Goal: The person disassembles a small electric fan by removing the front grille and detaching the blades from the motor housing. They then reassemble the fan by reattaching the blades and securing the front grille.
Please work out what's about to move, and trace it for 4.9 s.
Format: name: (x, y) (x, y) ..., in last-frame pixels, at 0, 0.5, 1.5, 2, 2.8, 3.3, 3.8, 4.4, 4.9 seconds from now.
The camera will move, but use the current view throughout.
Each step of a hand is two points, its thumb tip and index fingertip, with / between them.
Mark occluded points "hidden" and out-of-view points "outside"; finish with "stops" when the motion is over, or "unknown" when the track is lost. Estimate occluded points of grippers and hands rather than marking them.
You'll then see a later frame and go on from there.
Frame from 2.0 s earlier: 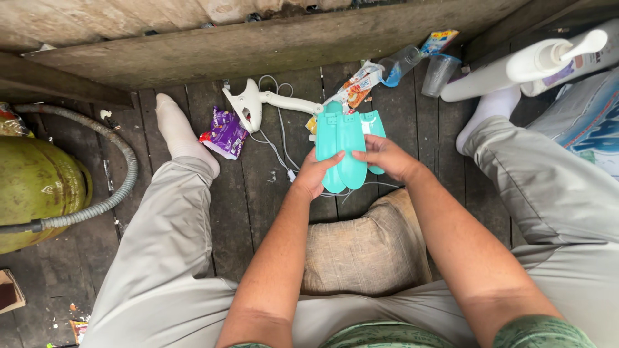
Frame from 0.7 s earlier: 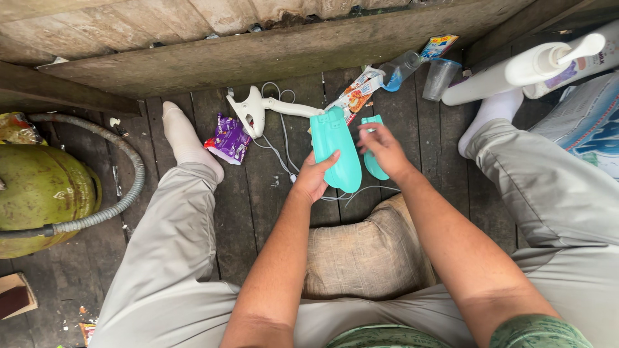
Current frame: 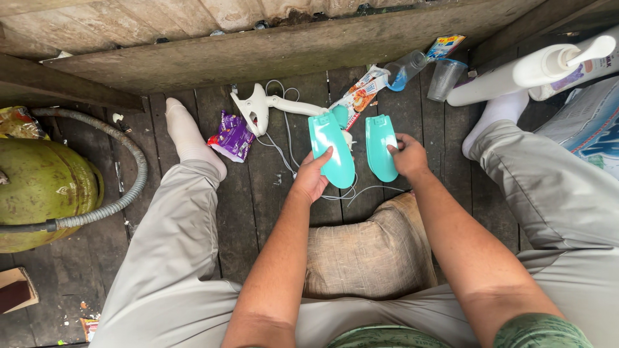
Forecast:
white clip-on fan body: (293, 107) (293, 107) (293, 107) (293, 107) (293, 107) (305, 118) (297, 146) (261, 261) (295, 236)
teal fan blade with blunt tip and sticker: (330, 149) (338, 150) (340, 149) (352, 147) (370, 145) (378, 155) stops
teal fan blade with rounded tip: (333, 151) (341, 152) (374, 144) (382, 155) stops
left hand: (331, 149)/(336, 142) (342, 153)/(343, 146) (340, 151)/(339, 144) (343, 152)/(343, 144) (328, 159)/(330, 150) (321, 157)/(322, 149) (282, 149)/(270, 114) (317, 154)/(315, 136) (321, 179)/(305, 171)
right hand: (388, 148)/(394, 137) (375, 136)/(379, 127) (383, 147)/(392, 133) (358, 155)/(355, 147) (352, 157)/(360, 130) (342, 156)/(344, 131) (324, 146)/(322, 108) (294, 186)/(282, 127) (343, 106)/(311, 104)

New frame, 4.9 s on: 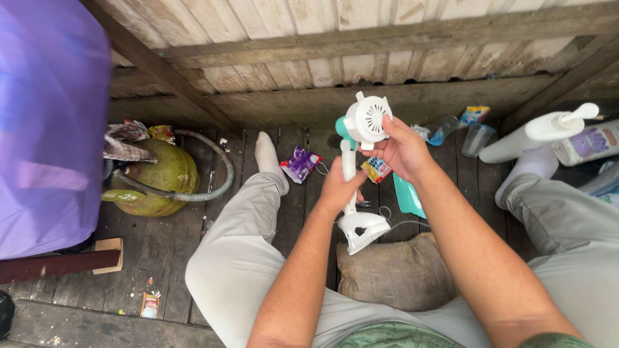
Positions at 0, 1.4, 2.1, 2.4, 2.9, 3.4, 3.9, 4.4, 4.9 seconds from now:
white clip-on fan body: (356, 155) (348, 173) (344, 179) (347, 172) (346, 172) (335, 172) (337, 176) stops
teal fan blade with blunt tip and sticker: (408, 191) (408, 191) (408, 191) (407, 180) (409, 180) (399, 128) (399, 148) (397, 155) (402, 180)
left hand: (366, 170)/(355, 166) (338, 164)/(357, 135) (331, 176)/(354, 147) (336, 175)/(356, 140) (337, 175)/(357, 140) (325, 166)/(344, 133) (328, 166)/(346, 136) (335, 168)/(352, 137) (330, 170)/(352, 139)
right hand: (388, 116)/(369, 117) (349, 161)/(356, 148) (394, 174)/(410, 165) (397, 198)/(415, 177) (397, 194)/(412, 180) (397, 138)/(401, 118) (396, 156)/(400, 135) (391, 163)/(395, 138) (388, 195)/(396, 169)

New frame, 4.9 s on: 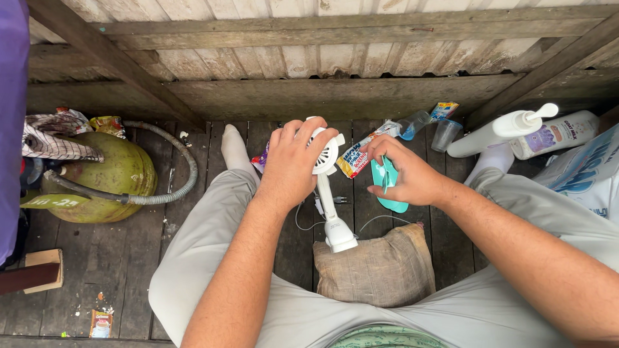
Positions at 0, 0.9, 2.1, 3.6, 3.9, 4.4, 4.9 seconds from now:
white clip-on fan body: (324, 173) (331, 175) (338, 184) (347, 194) (344, 183) (339, 184) (335, 172)
teal fan blade with blunt tip and sticker: (385, 174) (389, 154) (386, 167) (400, 176) (392, 138) (386, 137) (386, 137)
left hand: (310, 166)/(334, 133) (325, 167)/(339, 130) (330, 181)/(351, 143) (348, 196)/(366, 156) (344, 183)/(344, 143) stops
right hand: (371, 190)/(379, 164) (380, 162)/(375, 145) (378, 173)/(376, 161) (390, 188)/(384, 170) (404, 123)/(407, 118) (397, 123)/(410, 119) (396, 124)/(411, 119)

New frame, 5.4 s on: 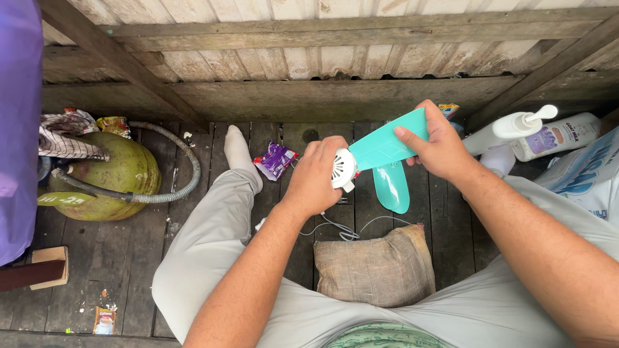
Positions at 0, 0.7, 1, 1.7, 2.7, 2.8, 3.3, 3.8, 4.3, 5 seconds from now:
white clip-on fan body: (339, 172) (343, 174) (343, 178) (350, 180) (355, 180) (351, 181) (352, 181) (344, 182) (339, 196) (343, 173)
teal fan blade with blunt tip and sticker: (390, 142) (399, 141) (396, 150) (404, 154) (414, 154) (406, 160) (401, 160) (400, 177) (395, 200) (384, 197)
left hand: (339, 185)/(344, 148) (347, 187)/(350, 149) (347, 193)/(350, 153) (352, 194)/(359, 154) (351, 195)/(363, 152) (353, 195)/(364, 153) (350, 195)/(363, 154) (332, 188)/(363, 161) (346, 184)/(368, 169) (339, 188)/(361, 134)
right hand: (397, 130)/(411, 124) (496, 66)/(445, 84) (438, 87)/(403, 109) (432, 101)/(408, 118) (457, 82)/(424, 102) (437, 96)/(408, 114) (412, 118)/(405, 134) (396, 175)/(394, 163) (373, 199)/(374, 190) (365, 189)/(368, 182)

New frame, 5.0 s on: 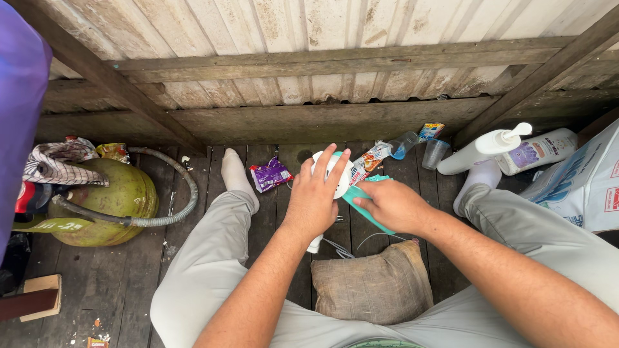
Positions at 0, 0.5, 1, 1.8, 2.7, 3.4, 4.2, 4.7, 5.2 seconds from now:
teal fan blade with blunt tip and sticker: (372, 211) (359, 223) (354, 223) (355, 219) (357, 222) (363, 222) (364, 228) stops
teal fan blade with rounded tip: (380, 184) (380, 184) (380, 184) (368, 175) (360, 196) (291, 184) (215, 152) hidden (248, 152)
left hand: (330, 203)/(348, 151) (323, 198)/(340, 164) (320, 195)/(340, 166) (322, 195)/(341, 164) (318, 192)/(340, 160) (322, 198)/(329, 158) (325, 203)/(333, 163) stops
right hand: (355, 203)/(358, 197) (363, 175)/(345, 201) (376, 197)/(387, 176) (375, 200)/(387, 177) (379, 196)/(380, 182) (394, 169)/(374, 157) (378, 188)/(362, 174) (378, 191)/(360, 178) (371, 178)/(368, 176)

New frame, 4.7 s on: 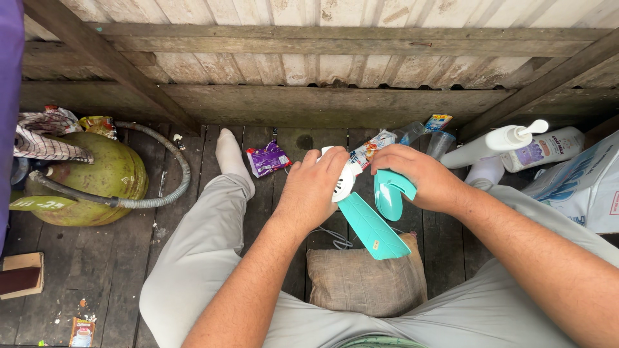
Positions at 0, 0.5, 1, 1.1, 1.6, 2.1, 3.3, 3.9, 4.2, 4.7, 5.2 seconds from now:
white clip-on fan body: (343, 181) (344, 179) (342, 179) (342, 179) (343, 181) (346, 187) (339, 194) (332, 196) stops
teal fan blade with blunt tip and sticker: (372, 228) (372, 228) (370, 227) (370, 227) (370, 229) (369, 236) (371, 235) (353, 241) stops
teal fan blade with rounded tip: (399, 183) (400, 173) (400, 174) (402, 175) (396, 186) (403, 193) (398, 161) (382, 177) (383, 177) (382, 173) (386, 173)
left hand: (332, 199)/(344, 156) (332, 197)/(344, 156) (333, 196)/(342, 157) (332, 196)/(341, 156) (333, 197)/(346, 157) (332, 195)/(352, 165) (335, 204)/(347, 168) (320, 206)/(337, 173) (321, 206)/(337, 174) (328, 206)/(339, 174) (338, 207)/(339, 177)
right hand: (390, 188)/(372, 172) (384, 173)/(378, 170) (382, 175)/(380, 154) (382, 173)/(380, 150) (383, 195)/(382, 178) (384, 202)/(384, 185) (404, 152)/(415, 149) (387, 175)/(394, 167) (387, 175)/(395, 167) (388, 173)/(395, 163) (470, 84)/(443, 94)

